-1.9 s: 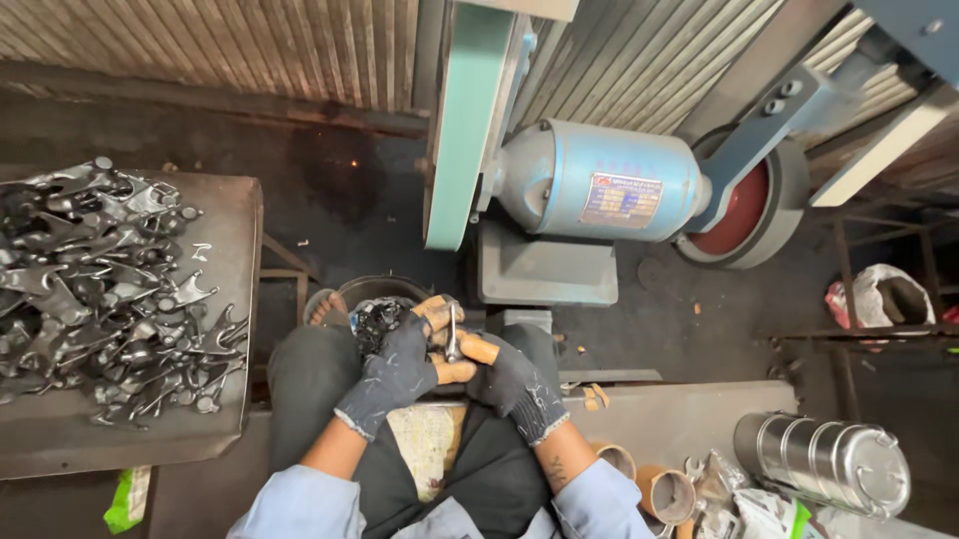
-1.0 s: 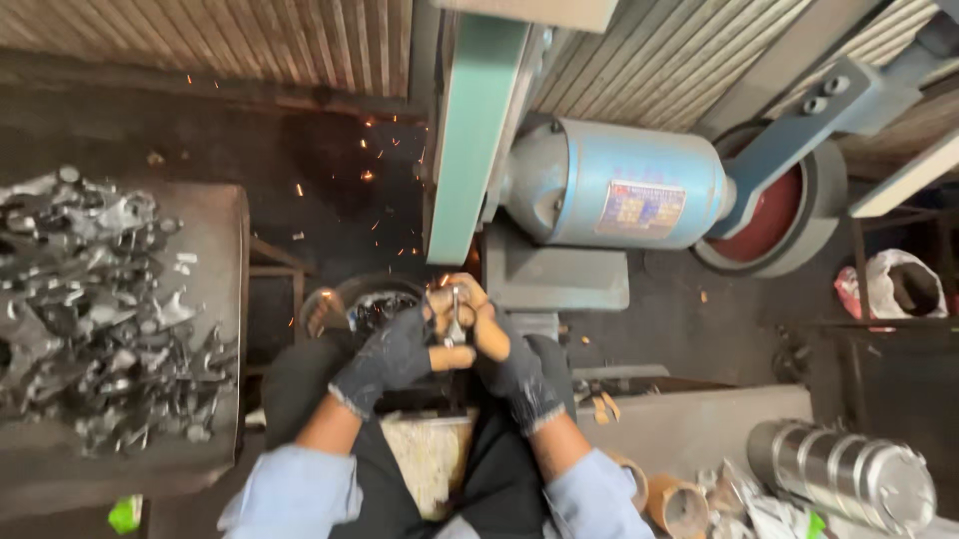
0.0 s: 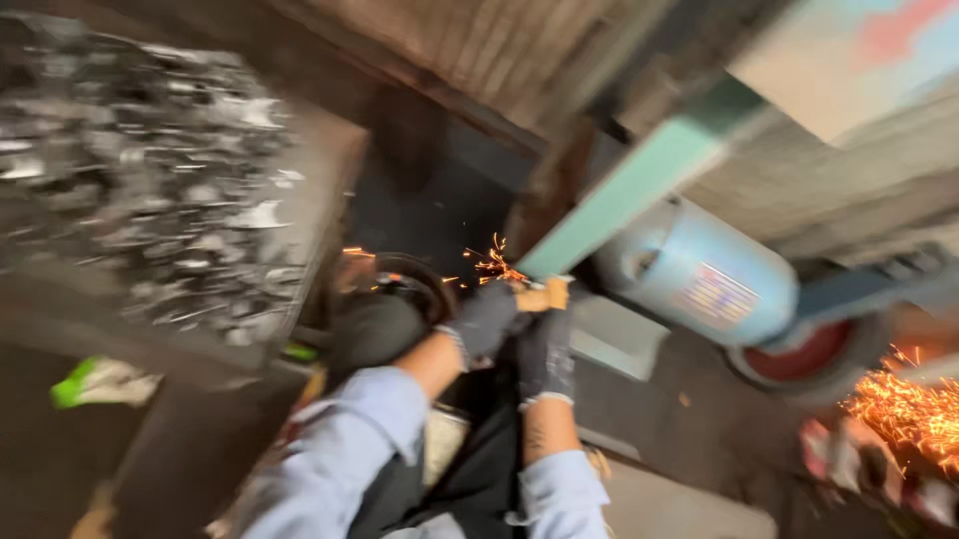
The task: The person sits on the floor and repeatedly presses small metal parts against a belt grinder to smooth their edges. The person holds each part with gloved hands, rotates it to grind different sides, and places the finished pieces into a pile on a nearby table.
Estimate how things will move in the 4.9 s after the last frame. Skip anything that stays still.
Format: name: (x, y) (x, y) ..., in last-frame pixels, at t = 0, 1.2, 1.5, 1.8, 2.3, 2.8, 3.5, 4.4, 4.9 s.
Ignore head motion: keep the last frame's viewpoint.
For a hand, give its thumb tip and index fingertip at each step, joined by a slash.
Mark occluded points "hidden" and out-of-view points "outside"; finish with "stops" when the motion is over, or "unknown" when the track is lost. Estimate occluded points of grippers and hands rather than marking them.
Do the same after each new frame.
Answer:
forked metal part: hidden (481, 361) (477, 357) (504, 307) (504, 283) (511, 283) (525, 291) (497, 279) (502, 284)
left hand: (548, 295)/(539, 308) (463, 400)/(460, 344) (458, 367)/(453, 352) (488, 323)/(486, 310) (494, 296)/(498, 302) (510, 284)/(509, 285) (521, 300)/(517, 295) (486, 292)/(481, 284) (505, 295)/(499, 283)
right hand: (551, 278)/(533, 276) (510, 373)/(498, 340) (487, 373)/(468, 350) (515, 312)/(490, 307) (510, 299)/(503, 298) (521, 295)/(510, 295) (535, 301)/(526, 299) (503, 283)/(494, 280) (524, 290)/(503, 278)

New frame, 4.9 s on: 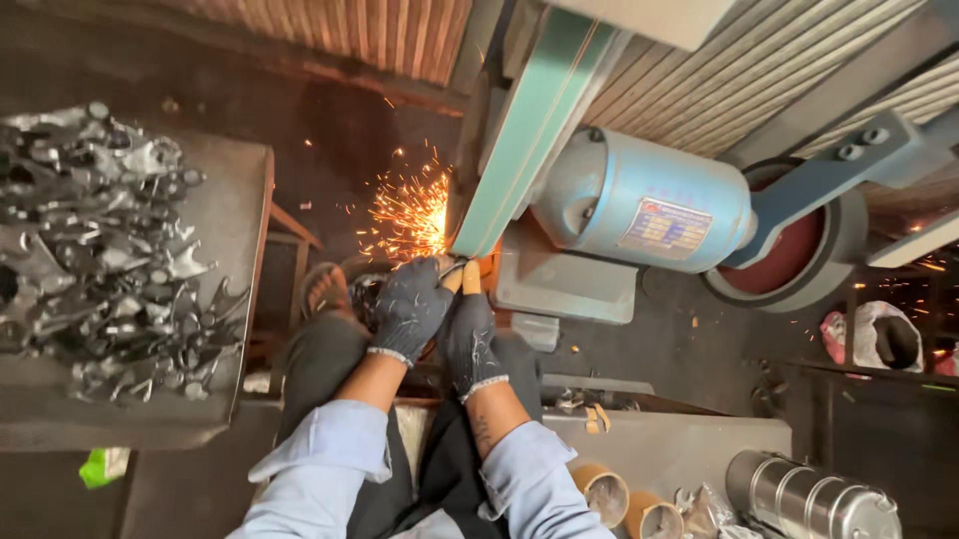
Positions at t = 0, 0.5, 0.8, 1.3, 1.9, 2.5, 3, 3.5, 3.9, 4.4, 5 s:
forked metal part: (454, 264) (461, 273) (445, 259) (466, 263) (481, 262) (482, 266) (475, 306) (464, 289) (471, 315) (465, 343) (462, 273)
left hand: (458, 275)/(451, 264) (459, 284)/(469, 278) (442, 269)/(444, 264) (464, 267)/(462, 264) (476, 270)/(475, 261) (477, 279)/(470, 273) (476, 347)/(477, 323) (470, 306)/(479, 290) (465, 349)/(467, 303) (475, 386)/(473, 317) (454, 282)/(458, 291)
right hand: (478, 265)/(455, 257) (465, 273)/(461, 267) (459, 269)/(449, 268) (478, 268)/(467, 267) (494, 270)/(482, 274) (498, 279)/(488, 269) (476, 338)/(465, 308) (455, 292)/(451, 283) (436, 331)/(453, 273) (472, 345)/(446, 335) (451, 282)/(448, 281)

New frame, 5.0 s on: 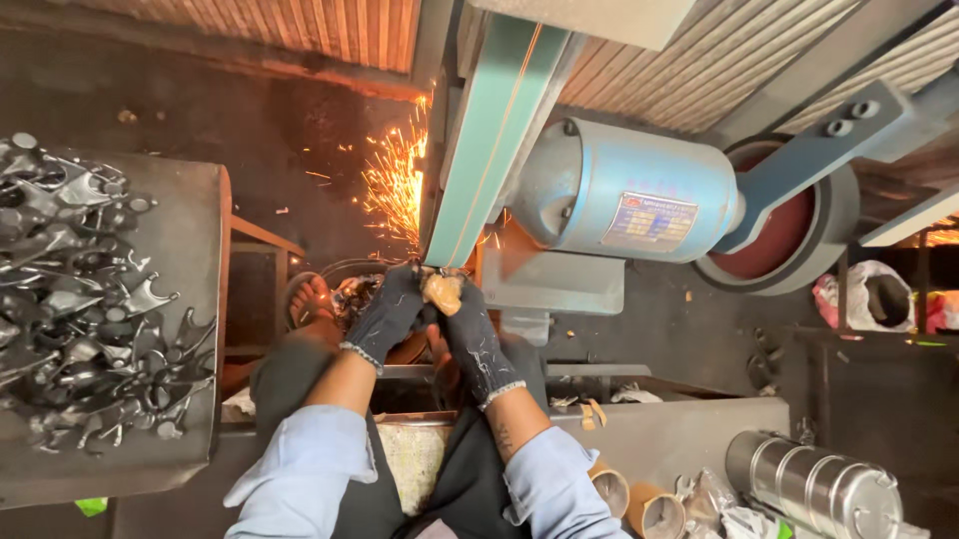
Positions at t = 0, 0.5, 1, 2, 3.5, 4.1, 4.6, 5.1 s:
forked metal part: (444, 274) (451, 298) (452, 261) hidden hidden hidden hidden hidden
forked metal part: (192, 329) (192, 329) (192, 329) hidden (438, 262) (471, 264) (457, 329) (438, 265)
left hand: (436, 284)/(441, 293) (454, 337)/(449, 293) (452, 267)/(445, 268) (208, 307)/(205, 300) (433, 264)/(435, 265) (461, 271)/(459, 275) (453, 338)/(444, 319) (431, 282)/(433, 265)
right hand: (432, 285)/(429, 284) (458, 301)/(444, 301) (462, 270)/(452, 269) (373, 367)/(375, 339) (448, 267)/(441, 273) (487, 274)/(482, 273) (463, 322)/(485, 288) (441, 270)/(433, 269)

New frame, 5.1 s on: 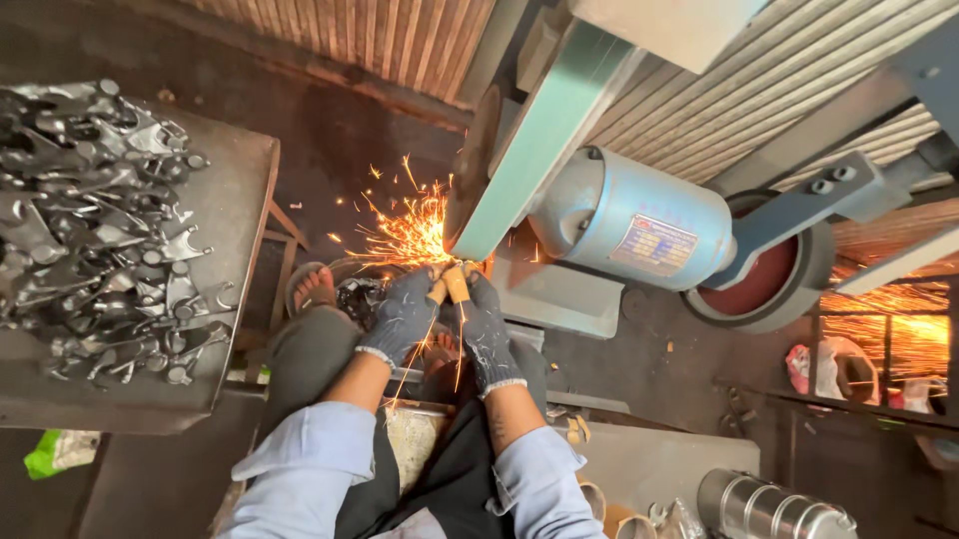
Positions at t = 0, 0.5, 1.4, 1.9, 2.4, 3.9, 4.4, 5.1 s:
forked metal part: (453, 266) (452, 265) (453, 264) (474, 270) (482, 273) (463, 313) (463, 340) (452, 295)
left hand: (444, 282)/(447, 267) (446, 279)/(438, 268) (440, 280)/(445, 263) (474, 277)/(470, 275) (476, 280)/(473, 271) (472, 357)/(478, 318) (465, 377)/(467, 311) (454, 301)/(467, 288)
right hand: (454, 271)/(447, 271) (471, 268)/(449, 260) (464, 271)/(452, 271) (487, 281)/(476, 277) (493, 285)/(482, 281) (459, 320)/(445, 301) (474, 339)/(449, 316) (462, 299)/(439, 298)

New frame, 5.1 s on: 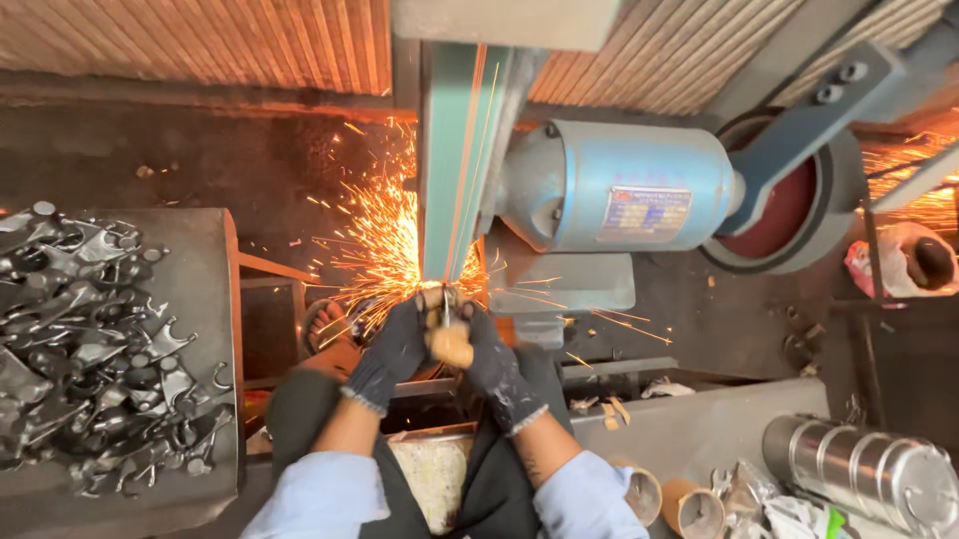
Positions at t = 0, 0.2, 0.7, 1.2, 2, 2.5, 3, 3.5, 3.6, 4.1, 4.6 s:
forked metal part: (447, 307) (454, 324) (452, 276) (469, 271) hidden hidden hidden hidden hidden hidden hidden
forked metal part: (202, 386) (202, 386) (202, 386) (282, 375) (406, 357) (434, 284) (440, 279) (448, 277) (455, 277) (473, 275) (454, 304)
left hand: (448, 314)/(460, 296) (463, 370)/(470, 324) (440, 289)/(432, 288) (485, 278)/(490, 280) (403, 381)/(383, 352) (431, 314)/(426, 319) (438, 284)/(444, 282) (441, 291)/(443, 275) (451, 289)/(451, 276) (474, 284)/(475, 280) (449, 321)/(448, 307)
right hand: (457, 308)/(436, 312) (470, 317)/(448, 321) (450, 282)/(442, 286) (488, 251)/(470, 259) (440, 353)/(431, 323) (448, 284)/(425, 288) (460, 287)/(453, 285) (461, 278)/(457, 288) (469, 282)/(462, 283) (493, 280)/(486, 283) (459, 310)/(455, 294)

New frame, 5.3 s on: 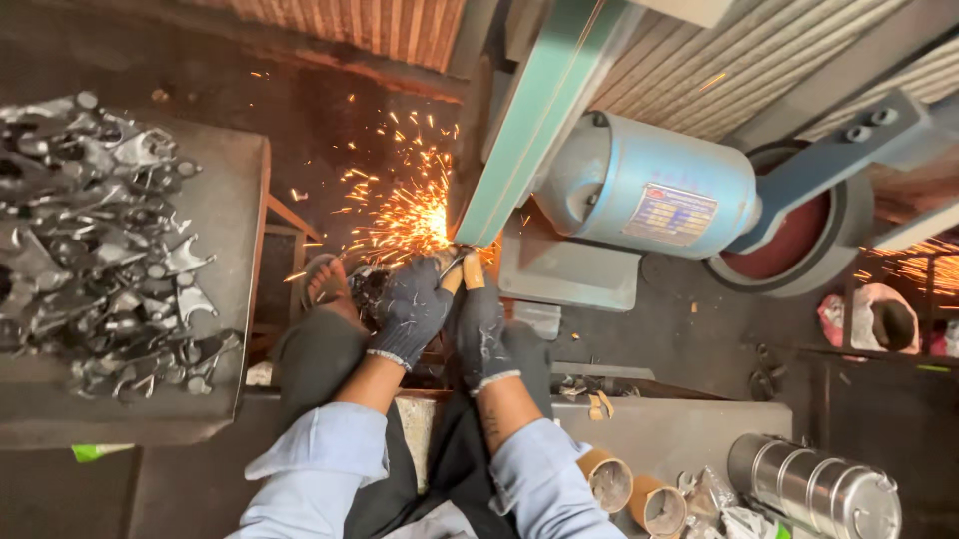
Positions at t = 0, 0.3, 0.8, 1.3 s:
forked metal part: (457, 256) (465, 268) (454, 244) (476, 249)
left hand: (456, 275)/(442, 271) (464, 276)/(462, 262) (446, 251)/(447, 246) (475, 258)/(471, 251)
right hand: (479, 249)/(456, 245) (464, 279)/(461, 263) (462, 252)/(450, 251) (489, 252)/(480, 256)

